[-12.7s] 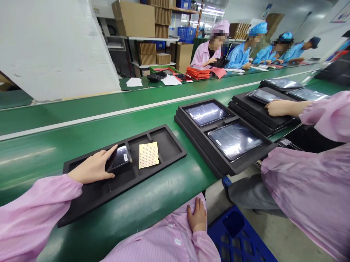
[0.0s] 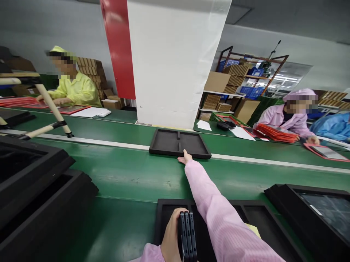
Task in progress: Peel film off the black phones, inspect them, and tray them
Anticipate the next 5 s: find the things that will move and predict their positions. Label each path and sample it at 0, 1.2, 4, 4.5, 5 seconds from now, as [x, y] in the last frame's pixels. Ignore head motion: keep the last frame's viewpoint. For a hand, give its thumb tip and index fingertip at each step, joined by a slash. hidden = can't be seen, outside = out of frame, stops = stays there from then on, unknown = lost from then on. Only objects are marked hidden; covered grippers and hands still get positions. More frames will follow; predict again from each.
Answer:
stack of black phones: [187, 237] [186, 240] [181, 242] [182, 230] [188, 235]
left hand: outside/[186, 214] [181, 230]/[185, 218] [190, 260]/[180, 213] [198, 257]/[182, 211] outside/[190, 219]

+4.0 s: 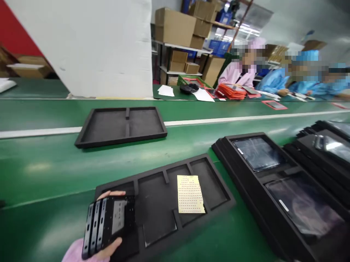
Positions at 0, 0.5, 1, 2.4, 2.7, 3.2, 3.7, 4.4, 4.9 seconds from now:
stack of black phones: [107, 224] [115, 209] [117, 214] [136, 227] [137, 228] [142, 234] [148, 238] [145, 235] [148, 234]
left hand: [121, 234]/[109, 195] [130, 228]/[119, 190] [137, 233]/[123, 196] [151, 230]/[146, 199] [152, 232]/[146, 202] [160, 250]/[145, 206] [161, 261]/[151, 207] [162, 259]/[149, 202] [162, 255]/[151, 202]

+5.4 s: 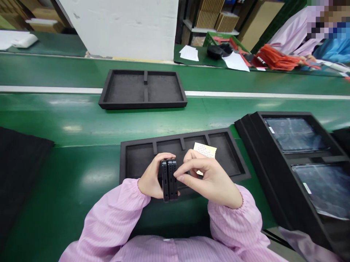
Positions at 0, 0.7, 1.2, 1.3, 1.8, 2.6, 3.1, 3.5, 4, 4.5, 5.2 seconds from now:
stack of black phones: [169, 180] [172, 180] [172, 179] [171, 178] [170, 177] [163, 165] [165, 165] [168, 163] [166, 165] stops
black two-compartment foam tray: [144, 89] [144, 89] [144, 89] [144, 89] [144, 89] [144, 89] [144, 89] [144, 89] [144, 89] [144, 89] [135, 84]
single black phone: hidden hidden hidden hidden hidden [195, 172] [167, 84] [155, 91] [156, 93] [151, 89] [149, 89]
left hand: [179, 197]/[172, 157] [181, 190]/[174, 157] [179, 189]/[173, 158] [180, 189]/[173, 158] [179, 186]/[172, 156] [175, 178]/[165, 150] [174, 176]/[165, 151] [175, 176]/[165, 149] [173, 175]/[164, 150] [175, 176]/[166, 151] [175, 177]/[163, 149]
right hand: [177, 174]/[173, 178] [181, 172]/[175, 176] [180, 172]/[176, 176] [181, 172]/[175, 176] [182, 172]/[178, 177] [205, 151]/[199, 143] [167, 81]/[169, 83] [157, 98]/[161, 95] [162, 107]/[164, 101] [155, 103]/[157, 97] [164, 106]/[165, 100]

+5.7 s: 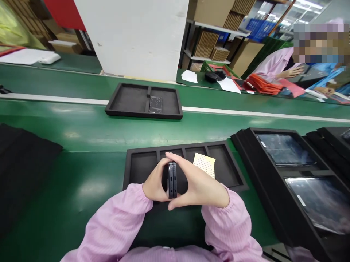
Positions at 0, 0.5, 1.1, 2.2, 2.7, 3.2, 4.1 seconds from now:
left hand: [181, 197]/[173, 159] [180, 195]/[170, 157] [176, 189]/[169, 157] [179, 192]/[173, 159] stops
right hand: [168, 211]/[166, 154] [166, 201]/[163, 154] [168, 198]/[163, 154] [169, 199]/[163, 155] [168, 197]/[164, 154] [169, 203]/[164, 157] [169, 205]/[164, 158]

